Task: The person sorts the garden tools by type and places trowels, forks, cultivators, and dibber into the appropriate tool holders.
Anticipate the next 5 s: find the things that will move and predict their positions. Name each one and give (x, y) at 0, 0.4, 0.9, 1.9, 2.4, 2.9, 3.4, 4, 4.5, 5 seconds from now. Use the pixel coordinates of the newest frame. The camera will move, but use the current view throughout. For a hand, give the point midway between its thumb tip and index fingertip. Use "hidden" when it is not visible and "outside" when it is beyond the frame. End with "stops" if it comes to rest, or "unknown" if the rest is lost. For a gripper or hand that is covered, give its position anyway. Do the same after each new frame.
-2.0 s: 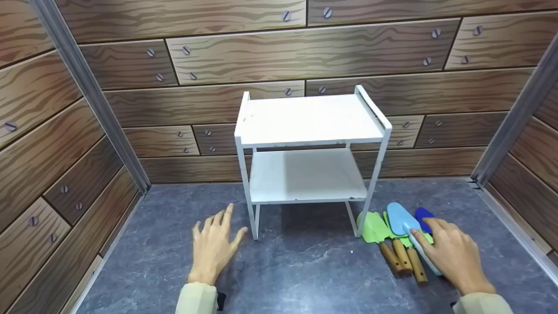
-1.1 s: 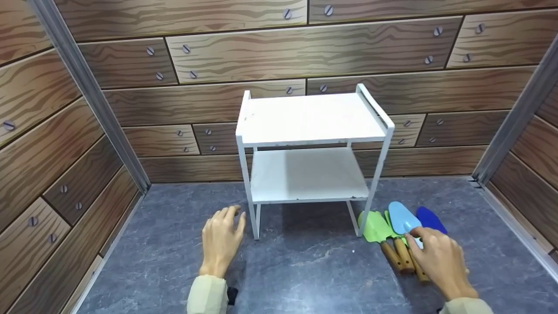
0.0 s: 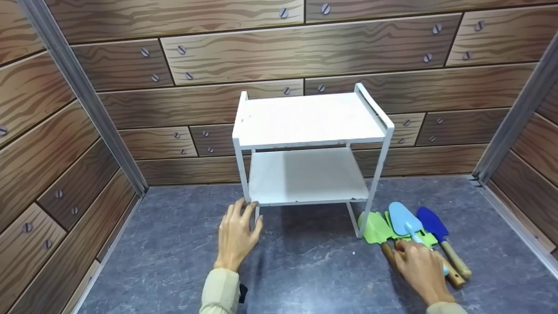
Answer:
green trowel with wooden handle: (382, 240) (382, 240) (382, 239) (382, 240) (383, 236) (389, 234) (393, 230) (395, 224) (399, 220) (400, 214)
right hand: (399, 251) (394, 252) (394, 253) (392, 252) (395, 245) (399, 244) (403, 242) (405, 238) (409, 233) (410, 229)

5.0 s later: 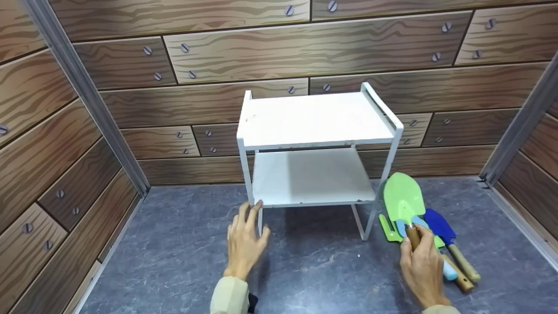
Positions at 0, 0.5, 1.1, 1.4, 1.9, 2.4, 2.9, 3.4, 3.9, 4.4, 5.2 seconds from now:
green trowel with wooden handle: (407, 216) (401, 209) (396, 199) (393, 193) (381, 186) (360, 185) (340, 184) (317, 179) (302, 175) (291, 174) (283, 152)
right hand: (417, 232) (412, 226) (405, 216) (402, 211) (391, 204) (373, 203) (356, 202) (335, 197) (323, 197) (317, 198) (315, 167)

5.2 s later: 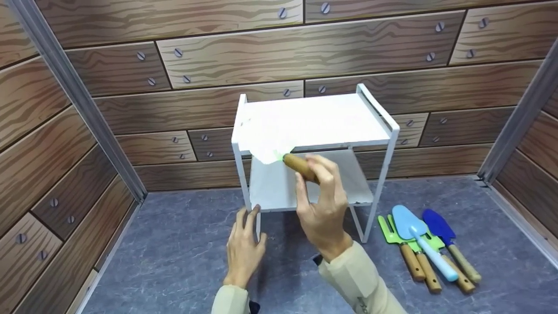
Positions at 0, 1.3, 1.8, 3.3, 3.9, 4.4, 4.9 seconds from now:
green trowel with wooden handle: (278, 155) (259, 120) stops
right hand: (311, 171) (270, 152) (274, 157) (312, 199) (324, 209) (335, 216) (350, 222)

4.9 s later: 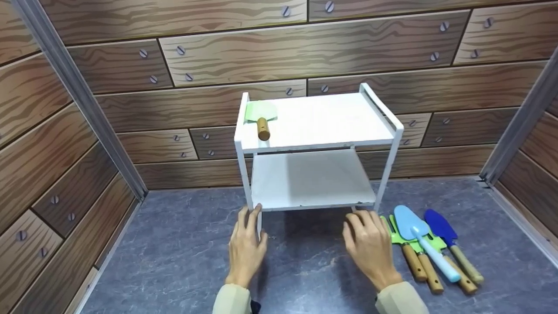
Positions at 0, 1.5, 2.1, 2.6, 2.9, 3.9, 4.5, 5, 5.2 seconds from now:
light blue trowel: (420, 238) (420, 238) (420, 238) (419, 236) (419, 237) (419, 237) (415, 229) (412, 231) (411, 230)
right hand: (352, 222) (408, 238) (424, 246) (431, 250) (436, 252) (439, 253) (434, 247) (430, 245) (429, 246)

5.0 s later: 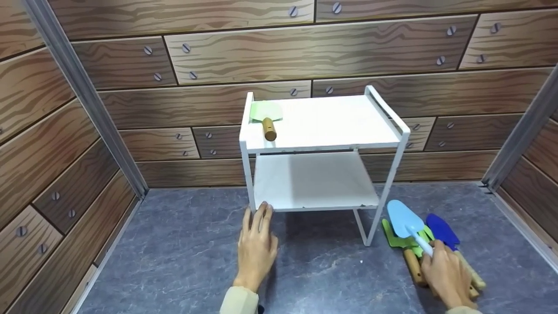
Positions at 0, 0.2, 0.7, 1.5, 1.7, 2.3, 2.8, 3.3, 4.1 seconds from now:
light blue trowel: (416, 235) (415, 235) (412, 230) (413, 225) (413, 225) (411, 221) (407, 216) (402, 209) (391, 199)
right hand: (432, 250) (431, 250) (426, 247) (427, 243) (426, 241) (421, 237) (417, 233) (412, 226) (403, 217)

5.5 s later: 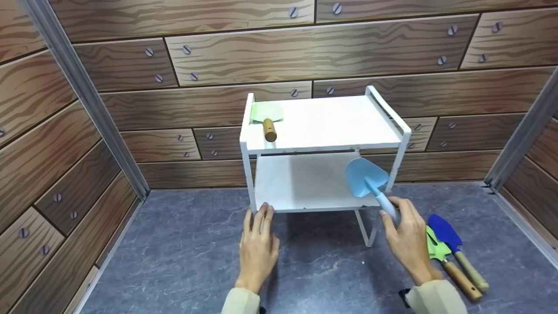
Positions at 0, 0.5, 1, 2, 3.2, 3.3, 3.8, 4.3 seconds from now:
light blue trowel: (374, 189) (367, 186) (366, 183) (359, 175) (349, 156) (348, 156) (341, 145) (329, 131)
right hand: (389, 208) (385, 206) (383, 205) (382, 207) (398, 180) (397, 181) (378, 180) (358, 167)

